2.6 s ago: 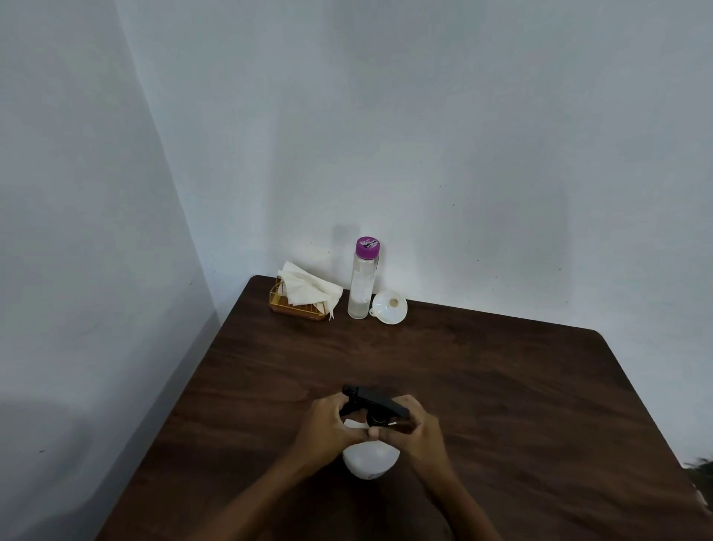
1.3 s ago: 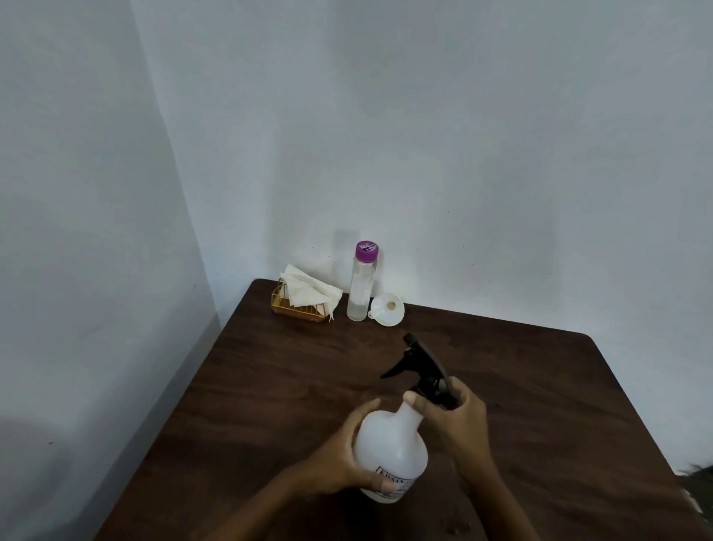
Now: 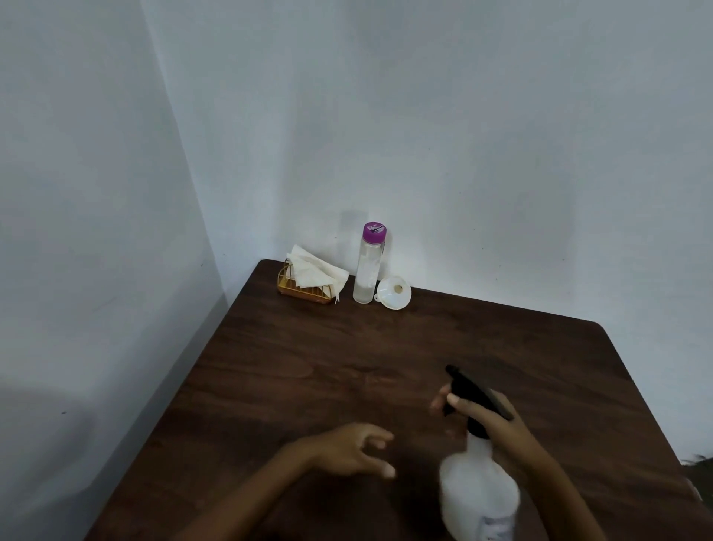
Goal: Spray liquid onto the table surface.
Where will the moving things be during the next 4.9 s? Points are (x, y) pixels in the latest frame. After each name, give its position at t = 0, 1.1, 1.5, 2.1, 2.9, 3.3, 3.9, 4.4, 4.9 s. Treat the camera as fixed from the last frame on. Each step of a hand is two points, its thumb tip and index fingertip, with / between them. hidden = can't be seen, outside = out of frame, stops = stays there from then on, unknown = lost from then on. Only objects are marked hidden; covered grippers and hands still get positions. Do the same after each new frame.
white spray bottle with black nozzle: (478, 474) (518, 505) (524, 512) (545, 518) (512, 517) (521, 519) (573, 528) (524, 506) (528, 508)
left hand: (391, 469)/(389, 425) (303, 421)/(307, 408) (295, 426)/(298, 416) (305, 427)/(309, 416) (297, 433)/(300, 421) (295, 435)/(298, 424) (292, 432)/(296, 423) (293, 437)/(298, 428) (311, 431)/(317, 421)
right hand: (451, 398)/(438, 394) (466, 438)/(469, 452) (462, 452)/(462, 465) (495, 436)/(489, 437) (443, 461)/(435, 459) (440, 471)/(442, 477) (499, 463)/(497, 468) (461, 430)/(473, 453) (475, 435)/(474, 450)

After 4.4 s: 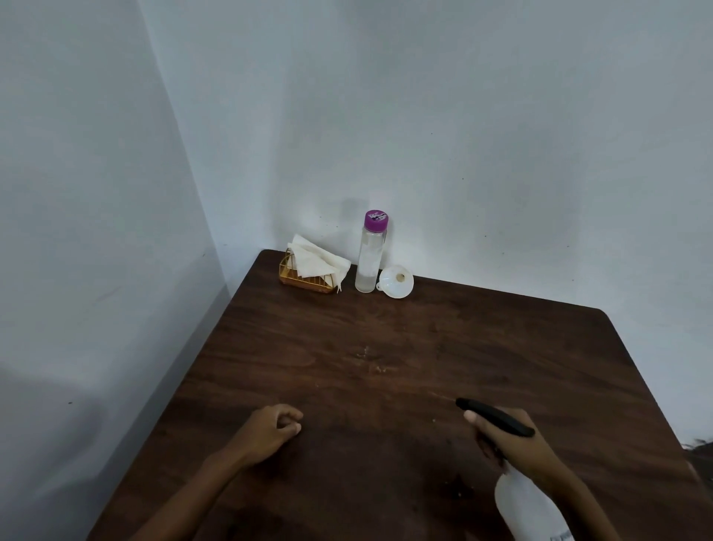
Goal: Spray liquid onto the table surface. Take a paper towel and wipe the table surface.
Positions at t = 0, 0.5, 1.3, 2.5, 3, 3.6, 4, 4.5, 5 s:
white spray bottle with black nozzle: (526, 491) (530, 493) (449, 411) (457, 275) stops
white paper towel: (317, 260) (317, 260) (317, 260) (317, 260) (317, 260) (317, 260) (309, 257) (318, 254) (341, 322)
left hand: (297, 425)/(301, 417) (315, 420)/(320, 410) (463, 449)/(464, 380) (373, 328)/(375, 320) (351, 326)/(353, 317) (275, 308)/(280, 304) (266, 298)/(271, 295) (277, 286)/(285, 280) (321, 294)/(329, 300)
right hand: (464, 417)/(476, 440) (478, 423)/(476, 437) (455, 353)/(461, 353) (463, 256)/(462, 245) (474, 254)/(480, 238) (329, 270)/(327, 266) (317, 258)/(317, 258) (331, 245)/(328, 246) (352, 299)/(340, 300)

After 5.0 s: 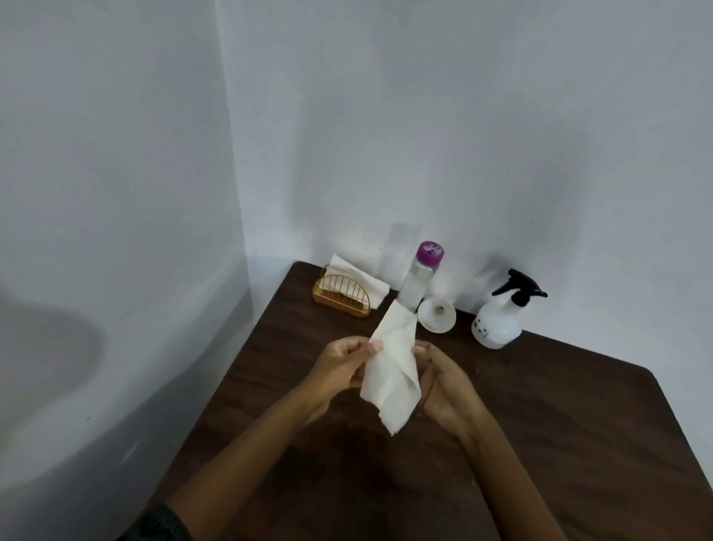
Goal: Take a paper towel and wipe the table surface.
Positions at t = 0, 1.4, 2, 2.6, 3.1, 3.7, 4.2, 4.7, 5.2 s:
white paper towel: (392, 368) (420, 431) (445, 492) (513, 514) (499, 455) (518, 458) (491, 449) (472, 392) (494, 383)
left hand: (378, 339)/(384, 345) (403, 415)/(403, 387) (413, 492)/(421, 463) (330, 412)/(323, 373) (324, 411)/(302, 371) (323, 408)/(302, 371) (317, 412)/(302, 372) stops
right hand: (410, 347)/(395, 345) (449, 430)/(449, 412) (472, 469)/(468, 466) (485, 480)/(515, 482) (445, 437)/(485, 426) (465, 444)/(501, 430) (448, 462)/(476, 422) (430, 398)/(455, 371) (451, 383)/(477, 362)

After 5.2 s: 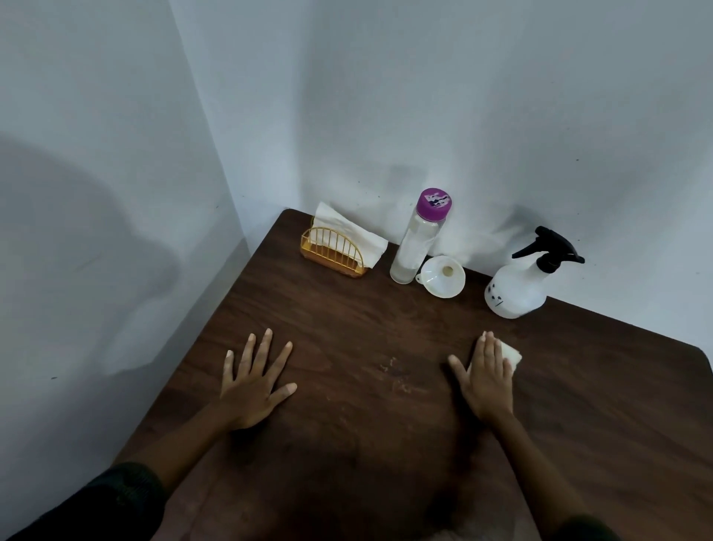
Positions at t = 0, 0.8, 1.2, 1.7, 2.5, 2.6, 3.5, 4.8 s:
white paper towel: (502, 359) (480, 372) (432, 421) (425, 389) (415, 376) (383, 378) (359, 367) (381, 367)
left hand: (293, 384)/(283, 341) (294, 383)/(282, 340) (294, 383)/(283, 340) (295, 382)/(287, 340) (295, 382)/(285, 340) (295, 383)/(286, 340) (292, 387)/(289, 343) (276, 376)/(284, 338)
right hand: (451, 358)/(485, 335) (426, 378)/(458, 347) (379, 450)/(409, 398) (369, 398)/(408, 360) (356, 380)/(397, 349) (325, 397)/(362, 356) (310, 402)/(339, 351) (327, 379)/(363, 342)

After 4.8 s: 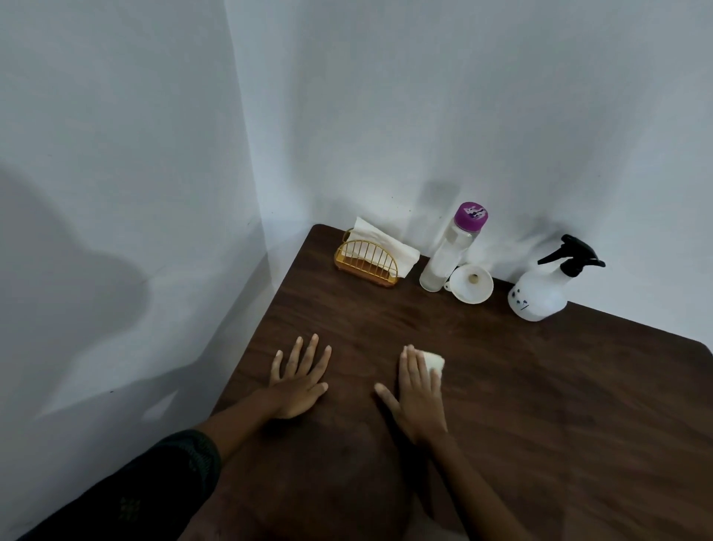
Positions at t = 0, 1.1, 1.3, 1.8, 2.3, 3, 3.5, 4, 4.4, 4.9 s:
white paper towel: (427, 369) (488, 518) (379, 469) (353, 338) (511, 350) (382, 414) outside (383, 494) outside outside
left hand: (325, 383)/(329, 346) (323, 384)/(324, 342) (323, 379)/(323, 340) (297, 362)/(307, 329) (311, 367)/(308, 332) (311, 368)/(308, 334) (318, 373)/(320, 342) (346, 384)/(364, 366) (407, 411)/(428, 412) (436, 422)/(461, 429)
right hand: (376, 383)/(406, 347) (423, 500)/(463, 459) (319, 507)/(361, 438) (320, 362)/(329, 328) (474, 347)/(495, 328) (335, 455)/(359, 408) (484, 525)/(526, 495) outside/(371, 479) (583, 518)/(633, 509) outside/(522, 518)

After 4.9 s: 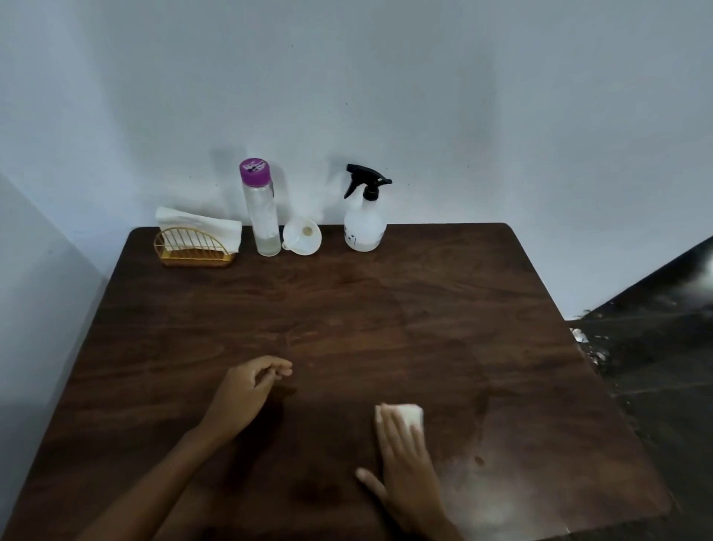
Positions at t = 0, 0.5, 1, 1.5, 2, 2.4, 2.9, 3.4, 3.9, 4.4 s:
white paper towel: (404, 422) (392, 383) (335, 409) (297, 461) (315, 446) (423, 397) (404, 406) (481, 370) (599, 351) (625, 328)
left hand: (273, 369)/(291, 365) (277, 382)/(295, 381) (270, 408)/(287, 403) (253, 404)/(270, 395) (277, 412)/(293, 401) (312, 413)/(328, 404) (390, 397)/(390, 394) (470, 364)/(485, 360) (598, 351)/(590, 347) (615, 334)/(615, 335)
right hand: (357, 467)/(379, 414) (341, 407)/(373, 365) (341, 406)/(334, 374) (313, 451)/(300, 456) (322, 470)/(306, 447) (423, 423)/(415, 408) (414, 400)/(405, 393) (488, 374)/(481, 369) (602, 362)/(597, 345) (630, 328)/(626, 329)

